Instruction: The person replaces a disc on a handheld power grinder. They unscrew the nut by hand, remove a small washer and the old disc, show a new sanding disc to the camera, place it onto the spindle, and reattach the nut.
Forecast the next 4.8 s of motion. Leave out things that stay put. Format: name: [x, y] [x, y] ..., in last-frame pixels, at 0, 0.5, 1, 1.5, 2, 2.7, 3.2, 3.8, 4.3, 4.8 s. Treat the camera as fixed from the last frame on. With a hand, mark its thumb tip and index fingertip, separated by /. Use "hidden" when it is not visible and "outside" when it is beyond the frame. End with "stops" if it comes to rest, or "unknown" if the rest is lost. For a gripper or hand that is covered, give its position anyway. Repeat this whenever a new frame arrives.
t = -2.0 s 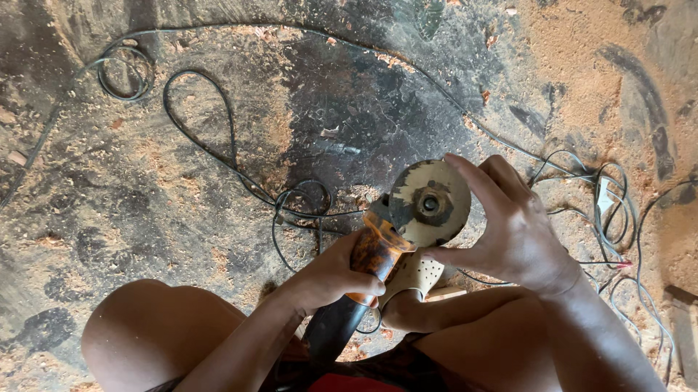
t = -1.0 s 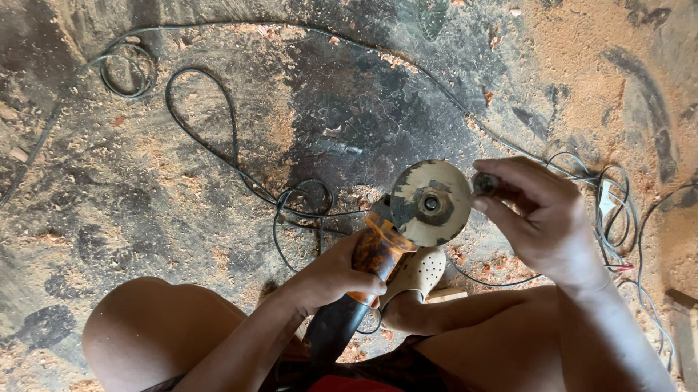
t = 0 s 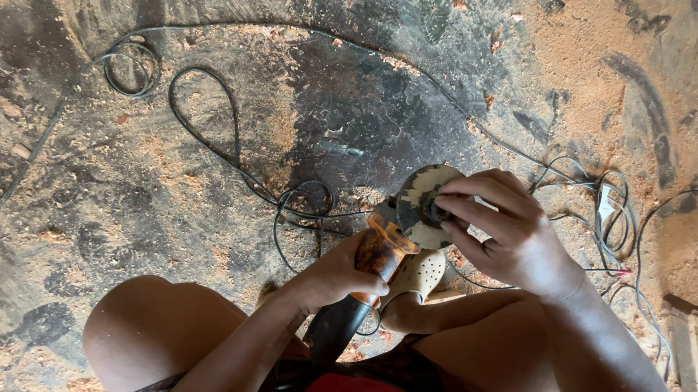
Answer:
right hand: [442, 226]/[444, 208] [449, 225]/[451, 193] [440, 227]/[438, 206] [436, 231]/[440, 206] [440, 227]/[444, 202] [449, 215]/[459, 186] [439, 232]/[451, 195] [442, 229]/[443, 207] [440, 233]/[452, 204] [438, 235]/[456, 207]

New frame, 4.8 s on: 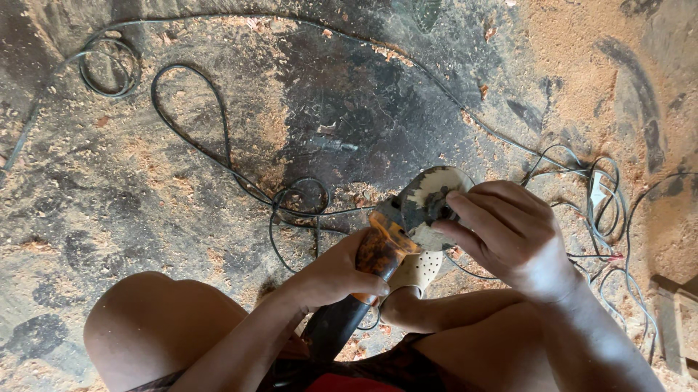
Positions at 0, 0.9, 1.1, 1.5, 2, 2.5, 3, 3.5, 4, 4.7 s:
orange and black angle grinder: [376, 256] [404, 219] [404, 243] [384, 278] [400, 303] [399, 302] [400, 302] [406, 302] [402, 306] [402, 312]
worn round sanding disc: [435, 207] [428, 116] [436, 143] [404, 181] [450, 230] [455, 233] [457, 234] [467, 241] [459, 244] [458, 246]
metal lock nut: [442, 207] [434, 116] [445, 143] [411, 180] [448, 253] [452, 251] [453, 252] [456, 266] [453, 259] [462, 248]
left hand: [386, 293]/[392, 248] [356, 201]/[408, 183] [339, 165]/[423, 188] [344, 177]/[414, 209] [388, 209]/[446, 255] [391, 206]/[446, 251] [395, 206]/[448, 257] [406, 211]/[456, 255] [405, 215]/[452, 263] [405, 215]/[453, 269]
right hand: [436, 230]/[454, 201] [395, 294]/[392, 267] [393, 331]/[385, 302] [397, 349]/[394, 306] [461, 274]/[455, 244] [445, 276]/[465, 246] [456, 271]/[469, 246] [463, 275]/[475, 263] [467, 274]/[479, 246] [445, 310]/[451, 245]

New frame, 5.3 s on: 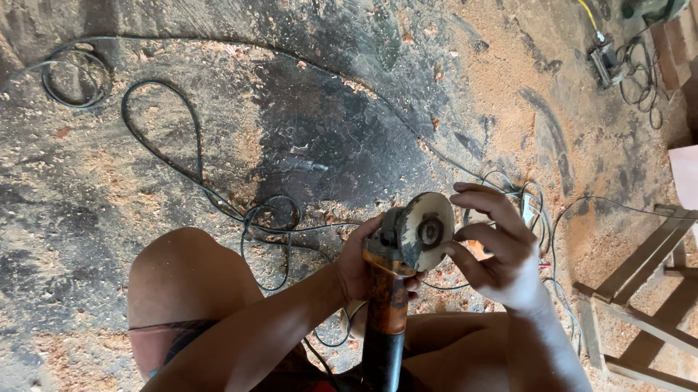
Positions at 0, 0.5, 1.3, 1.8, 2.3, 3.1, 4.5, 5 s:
orange and black angle grinder: [387, 294] [386, 297] [376, 290] [378, 285] [368, 283] [360, 283] [345, 223] [346, 230]
worn round sanding disc: [426, 231] [421, 231] [407, 222] [425, 225] [415, 242] [416, 259] [418, 170] [423, 183]
metal lock nut: [431, 232] [422, 231] [417, 224] hidden hidden hidden hidden hidden
left hand: [383, 212]/[427, 251] [380, 214]/[426, 242] [364, 214]/[408, 240] [377, 215]/[406, 235] [364, 221]/[395, 238] [351, 229]/[390, 234] [354, 170]/[371, 168] [360, 171]/[378, 172]
right hand: [438, 250]/[449, 231] [431, 250]/[433, 211] [416, 239]/[420, 215] [420, 224]/[421, 189] [417, 225]/[404, 197] [408, 292]/[399, 243] [452, 160]/[410, 123] [435, 196]/[435, 121]

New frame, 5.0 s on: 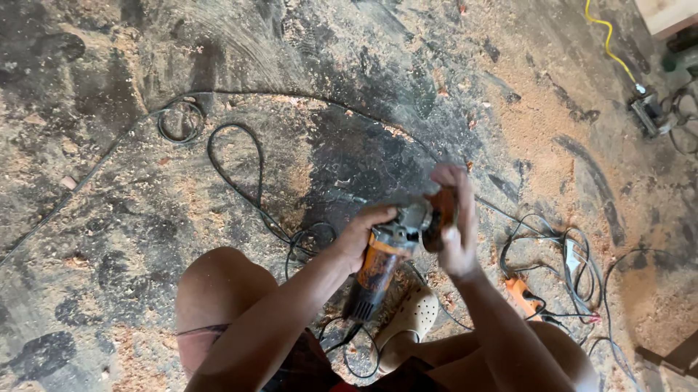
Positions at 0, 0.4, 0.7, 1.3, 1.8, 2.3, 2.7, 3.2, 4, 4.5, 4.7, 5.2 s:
orange and black angle grinder: [380, 262] [388, 266] [382, 267] [375, 258] [419, 214] [448, 205] [432, 211] [421, 211] [412, 212] [413, 212] [413, 213] [400, 216]
worn round sanding disc: [442, 218] [449, 227] [449, 224] [425, 198] [422, 151] [464, 142] [442, 155] [425, 160] [419, 161] [423, 158] [426, 160] [408, 166]
left hand: [392, 211]/[409, 213] [399, 221]/[412, 219] [397, 219]/[408, 223] [378, 206]/[396, 211] [404, 219]/[401, 200] [417, 261]/[422, 228] [399, 275]/[412, 228] [410, 262]/[405, 247] [406, 264]/[387, 236] [408, 262]/[388, 240] [406, 262]/[386, 242] [399, 260]/[390, 250]
right hand: [449, 228]/[452, 168] [455, 235]/[455, 196] [457, 229]/[451, 192] [439, 199]/[431, 170] [410, 211]/[411, 198] [456, 195]/[445, 184] [437, 197]/[426, 192] [423, 202]/[413, 195] [412, 200]/[402, 199] [415, 202]/[410, 195] [416, 202]/[410, 195] [401, 205]/[390, 204]

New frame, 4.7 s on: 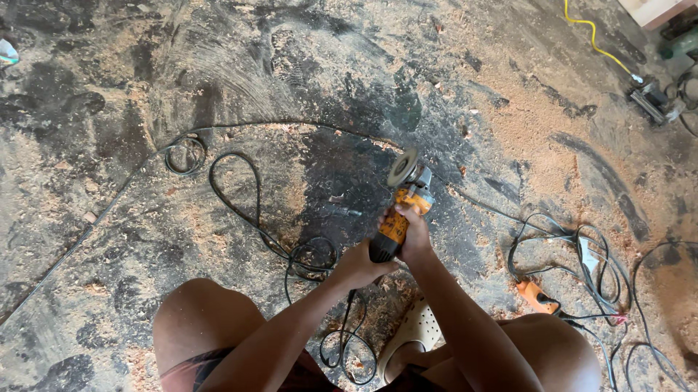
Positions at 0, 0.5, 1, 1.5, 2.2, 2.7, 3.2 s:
orange and black angle grinder: [398, 220] [386, 224] [383, 226] [380, 226] [377, 230] [350, 215] [344, 218]
worn round sanding disc: [404, 168] [388, 175] [393, 179] [389, 180] [386, 186] [357, 182] [349, 184]
metal lock nut: [401, 167] [386, 174] [393, 178] [389, 179] [385, 185] [357, 181] [349, 184]
left hand: [395, 270]/[378, 252] [389, 268]/[382, 259] [387, 265]/[371, 252] [385, 267]/[372, 253] [382, 267]/[368, 253] [355, 245]/[338, 240] [353, 245]/[331, 239]
right hand: [397, 209]/[394, 203] [383, 213]/[376, 214] [375, 221]/[373, 220] [373, 222]/[370, 221] [370, 225]/[366, 226] [354, 251]/[354, 261] [361, 260]/[360, 269]

